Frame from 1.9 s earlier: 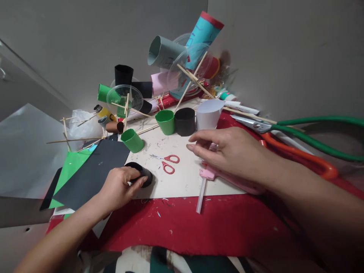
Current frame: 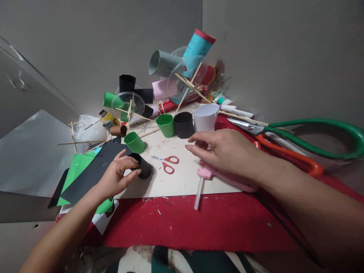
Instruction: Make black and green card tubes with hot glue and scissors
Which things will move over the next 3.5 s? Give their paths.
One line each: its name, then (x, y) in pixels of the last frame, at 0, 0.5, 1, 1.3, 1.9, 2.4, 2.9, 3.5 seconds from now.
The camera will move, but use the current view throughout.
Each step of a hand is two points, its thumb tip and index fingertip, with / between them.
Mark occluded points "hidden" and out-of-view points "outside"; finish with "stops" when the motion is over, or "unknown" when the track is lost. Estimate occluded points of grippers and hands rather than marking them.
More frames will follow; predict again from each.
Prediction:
left hand: (140, 171)/(139, 174) (137, 176)/(139, 170) (121, 164)/(122, 174) (131, 172)/(131, 162) (144, 172)/(141, 178) (143, 172)/(136, 180) (143, 173)/(140, 167) (146, 170)/(138, 181)

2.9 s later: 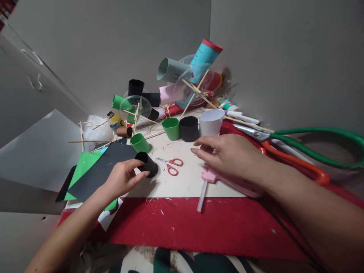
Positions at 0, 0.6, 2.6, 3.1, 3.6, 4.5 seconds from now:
black card tube: (147, 165) (148, 165) (154, 176) (150, 172) (145, 171) (146, 169)
left hand: (148, 173)/(145, 167) (151, 170)/(143, 180) (155, 196)/(149, 155) (156, 191)/(145, 154) (154, 184)/(141, 152) (155, 179)/(139, 147)

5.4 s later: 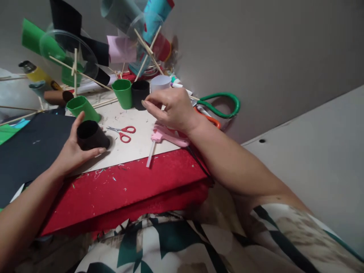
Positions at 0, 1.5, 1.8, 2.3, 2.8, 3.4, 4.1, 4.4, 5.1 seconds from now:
black card tube: hidden (93, 142) (93, 144) (87, 143) (69, 137) (85, 148) (87, 152) (85, 150) (79, 122)
right hand: (143, 103)/(144, 107) (138, 110)/(137, 116) (142, 112)/(140, 114) (101, 129)/(95, 127) (69, 135)/(80, 141) (77, 154)/(83, 162) (71, 166)/(94, 174) (69, 161)/(94, 168) (69, 116)/(92, 125)

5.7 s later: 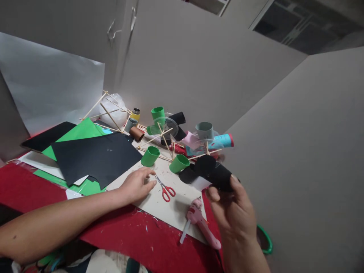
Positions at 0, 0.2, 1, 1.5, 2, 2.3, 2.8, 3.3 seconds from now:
black card tube: (216, 173) (190, 187) (159, 190) (159, 193) (164, 186) (160, 189) (159, 191) (162, 187)
left hand: (158, 183)/(158, 179) (153, 164)/(161, 169) (154, 169)/(162, 175) (151, 168)/(162, 177) (150, 164)/(160, 172) (155, 171)/(161, 174) (153, 167)/(160, 173) (150, 165)/(158, 169)
right hand: (229, 178)/(223, 182) (188, 195)/(184, 205) (165, 196)/(163, 202) (163, 190)/(167, 209) (168, 197)/(172, 214) (162, 198)/(165, 209) (161, 191)/(159, 205) (166, 191)/(165, 206)

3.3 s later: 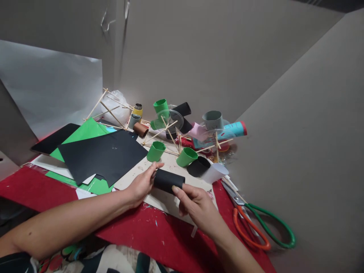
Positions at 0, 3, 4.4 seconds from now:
black card tube: (169, 182) (191, 163) (219, 189)
left hand: (156, 161)/(164, 164) (195, 171)/(193, 169) (216, 170)/(214, 169)

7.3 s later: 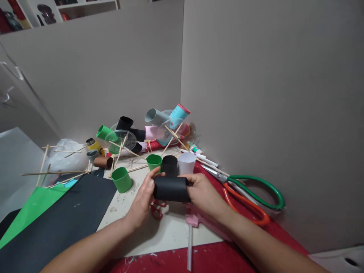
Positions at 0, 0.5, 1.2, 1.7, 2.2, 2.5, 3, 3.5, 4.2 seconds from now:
black card tube: (171, 189) (165, 198) (172, 201) (170, 204) (169, 207) (169, 205) (175, 187) (173, 188) (103, 218)
left hand: (152, 178)/(159, 169) (155, 177)/(165, 184) (157, 179)/(168, 186) unknown
right hand: (176, 189)/(170, 190) (178, 193)/(163, 177) (184, 195)/(162, 184) (180, 196)/(160, 190) (181, 199)/(161, 192) (179, 198)/(160, 194) (182, 189)/(167, 178) (171, 189)/(162, 176) (157, 212)/(161, 210)

